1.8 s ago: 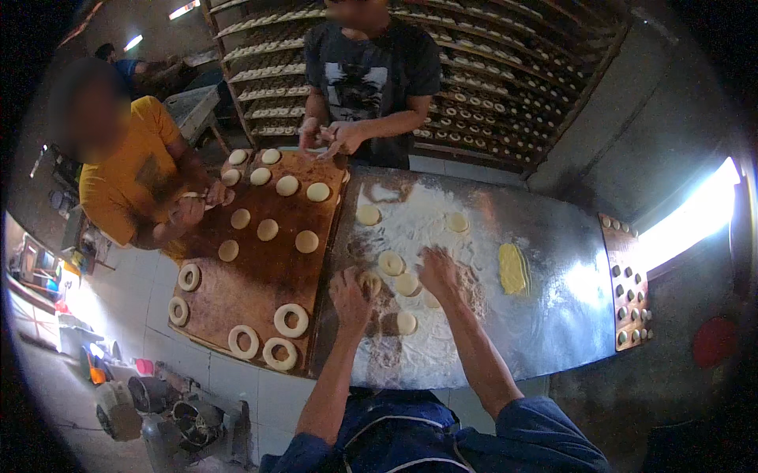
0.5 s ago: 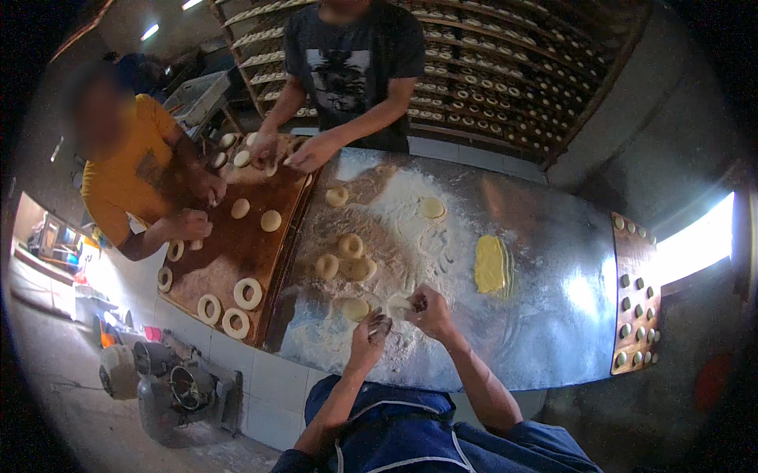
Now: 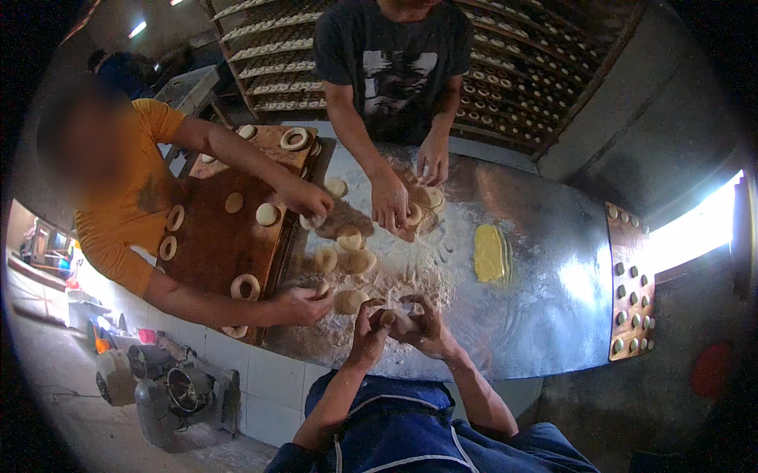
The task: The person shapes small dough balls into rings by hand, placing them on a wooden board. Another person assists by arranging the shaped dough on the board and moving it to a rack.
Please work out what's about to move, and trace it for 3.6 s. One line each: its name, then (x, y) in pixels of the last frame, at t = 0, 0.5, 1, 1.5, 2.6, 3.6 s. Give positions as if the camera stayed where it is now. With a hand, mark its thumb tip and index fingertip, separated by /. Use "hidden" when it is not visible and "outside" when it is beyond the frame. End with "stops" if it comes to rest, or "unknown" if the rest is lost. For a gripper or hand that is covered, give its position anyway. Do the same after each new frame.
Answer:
dough piece shaped into a ring: (397, 316) (385, 335) (343, 331) (296, 327) (276, 251) (256, 254)
dough piece shaped into a ring: (348, 302) (348, 302) (348, 302) (348, 302) (348, 302) (376, 307)
left hand: (394, 321)/(387, 303) (368, 319)/(364, 307) (327, 315)/(337, 323) (277, 311)/(291, 318) (262, 239)/(253, 232) (375, 308)/(376, 299)
right hand: (402, 337)/(403, 304) (394, 320)/(384, 322) (354, 330)/(349, 306) (307, 328)/(306, 320) (289, 261)/(303, 236) (384, 315)/(396, 286)

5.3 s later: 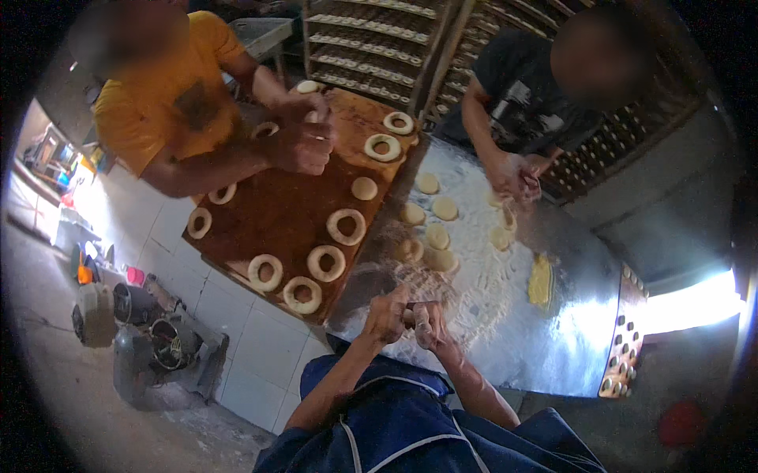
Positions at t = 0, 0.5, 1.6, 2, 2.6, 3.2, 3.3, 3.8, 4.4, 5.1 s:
dough piece shaped into a ring: (410, 315) (321, 266) (285, 235) (285, 235) (285, 235) (285, 235) (285, 235) (285, 235) (285, 235) (280, 227)
dough piece shaped into a ring: (409, 250) (409, 250) (411, 260) (449, 287) (458, 302) (421, 318) (408, 322) (338, 318) (306, 200) (310, 198)
left hand: (406, 296)/(402, 304) (296, 250)/(306, 256) (399, 267)/(396, 261) (449, 288)/(446, 274) (453, 290)/(449, 290) (408, 302)/(412, 305) (393, 303)/(398, 309) (322, 305)/(329, 308) (261, 222)/(256, 225) (292, 242)/(284, 223)
right hand: (410, 316)/(408, 313) (317, 269)/(318, 267) (417, 266)/(427, 255) (457, 300)/(464, 270) (475, 292)/(458, 301) (430, 311)/(420, 309) (417, 318)/(408, 314) (338, 313)/(338, 317) (317, 203)/(318, 183) (349, 207)/(348, 189)

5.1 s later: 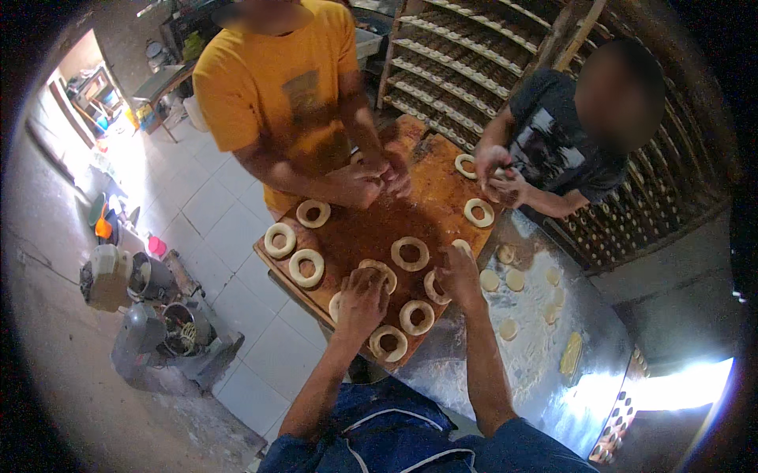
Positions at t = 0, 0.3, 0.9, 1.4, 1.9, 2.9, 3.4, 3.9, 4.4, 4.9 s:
dough piece shaped into a ring: (508, 329) (508, 329) (508, 329) (508, 329) (508, 329) (518, 367) (509, 374) (507, 376) (493, 373) (467, 349)
left hand: (385, 294)/(382, 274) (381, 300)/(378, 285) (396, 332)/(396, 316) (391, 364)/(390, 353) (421, 384)/(425, 377) (518, 365)/(515, 354) (519, 369)/(512, 366) (518, 370)/(505, 372) (506, 361)/(492, 367) (474, 335)/(469, 343)
right hand: (438, 269)/(442, 251) (447, 274)/(452, 258) (446, 293)/(447, 276) (431, 332)/(428, 314) (513, 356)/(522, 352) (523, 379)/(538, 354) (522, 373)/(515, 366) (514, 373)/(503, 375) (500, 367)/(489, 368) (483, 351)/(473, 354)

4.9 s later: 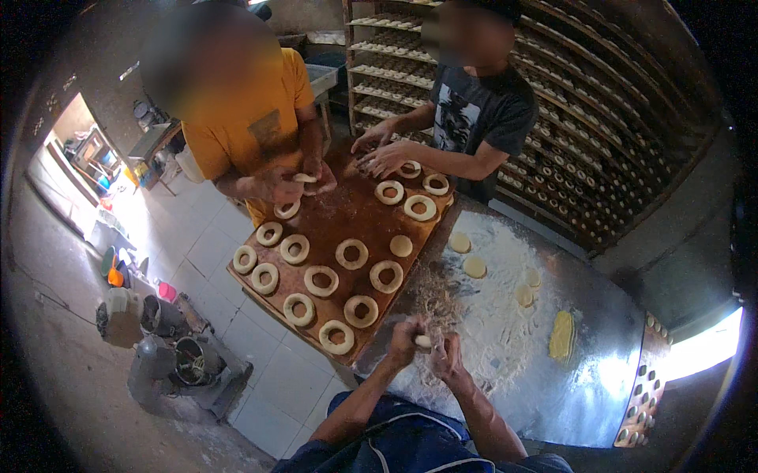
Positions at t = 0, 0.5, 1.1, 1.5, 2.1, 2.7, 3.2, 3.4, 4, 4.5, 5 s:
dough piece shaped into a ring: (423, 341) (372, 226) stops
dough piece shaped into a ring: (400, 245) (400, 245) (396, 255) (496, 323) (495, 358) (497, 370) (485, 366) (480, 370) (458, 362) (438, 356) (409, 237)
left hand: (423, 324)/(424, 334) (352, 232)/(343, 228) (362, 340)/(361, 335) (422, 362)/(418, 356) (490, 362)/(488, 356) (489, 365)/(486, 356) (481, 353)/(475, 362) (485, 358)/(469, 362) (457, 343)/(447, 352) (438, 333)/(429, 342) (396, 226)/(390, 227)
right hand: (434, 339)/(431, 345) (396, 247)/(403, 229) (407, 260)/(412, 246) (487, 322)/(496, 315) (490, 366)/(503, 351) (509, 356)/(487, 365) (497, 354)/(476, 365) (488, 356)/(472, 370) (456, 362)/(453, 364) (442, 343)/(436, 358) (418, 247)/(435, 243)

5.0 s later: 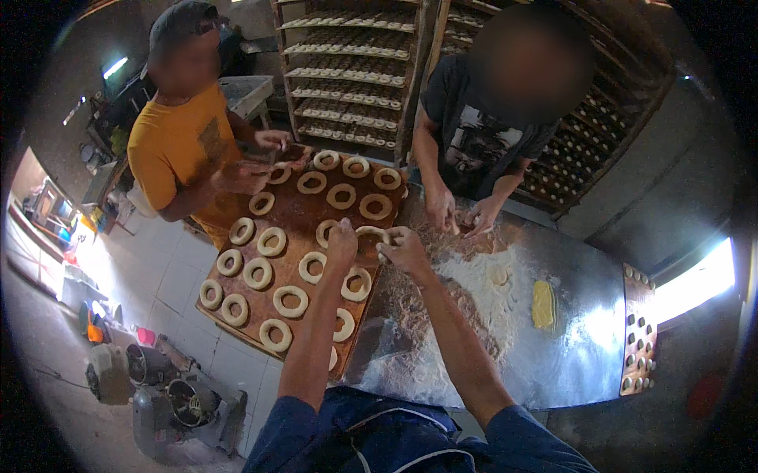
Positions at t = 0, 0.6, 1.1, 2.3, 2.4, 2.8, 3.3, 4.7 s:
dough piece shaped into a ring: (500, 274) (503, 272) (485, 312) (499, 346) (496, 341) (463, 331) (358, 281) (307, 175)
left hand: (355, 231)/(349, 233) (378, 263)/(376, 251) (475, 314)/(474, 309) (492, 326)/(485, 334) (478, 322)/(481, 331) (455, 320)/(451, 323) (338, 265)/(349, 275) (216, 274)/(212, 271)
right hand: (380, 248)/(397, 241) (496, 279)/(503, 272) (481, 320)/(499, 302) (496, 333)/(486, 334) (504, 327)/(485, 335) (457, 330)/(458, 317) (367, 292)/(366, 270) (467, 325)/(469, 327)

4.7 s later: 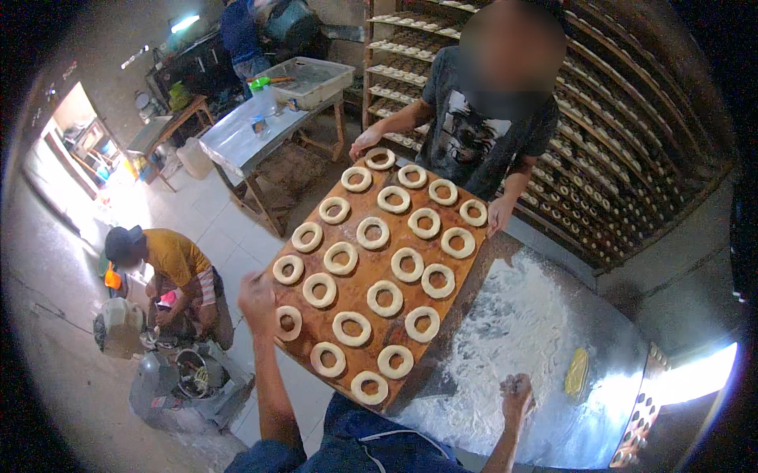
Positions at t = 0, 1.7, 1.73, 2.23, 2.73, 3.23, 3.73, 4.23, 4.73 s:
dough piece shaped into a ring: (406, 264) (419, 213) (418, 214) (418, 208) hidden hidden hidden hidden hidden
round dough disc: hidden (360, 386) (360, 386) (360, 386) (355, 383) (459, 396) (508, 392) (516, 411) (506, 406)
round dough disc: hidden (324, 360) (324, 360) (324, 360) (330, 357) (426, 379) (480, 371) stops
left hand: (266, 283)/(262, 278) (243, 320)/(242, 318) (243, 319)/(242, 318) (232, 322)/(231, 322) (322, 368)/(322, 352) (429, 384)/(432, 369) (501, 398)/(500, 386) (514, 403)/(510, 389) (510, 402)/(500, 398)
right hand: (509, 376)/(510, 378) (411, 219)/(424, 218) (410, 218)/(423, 218) (490, 294)/(504, 283) (358, 394)/(359, 375) (464, 404)/(467, 392) (505, 400)/(515, 394) (514, 422)/(520, 396) (510, 402)/(499, 400)

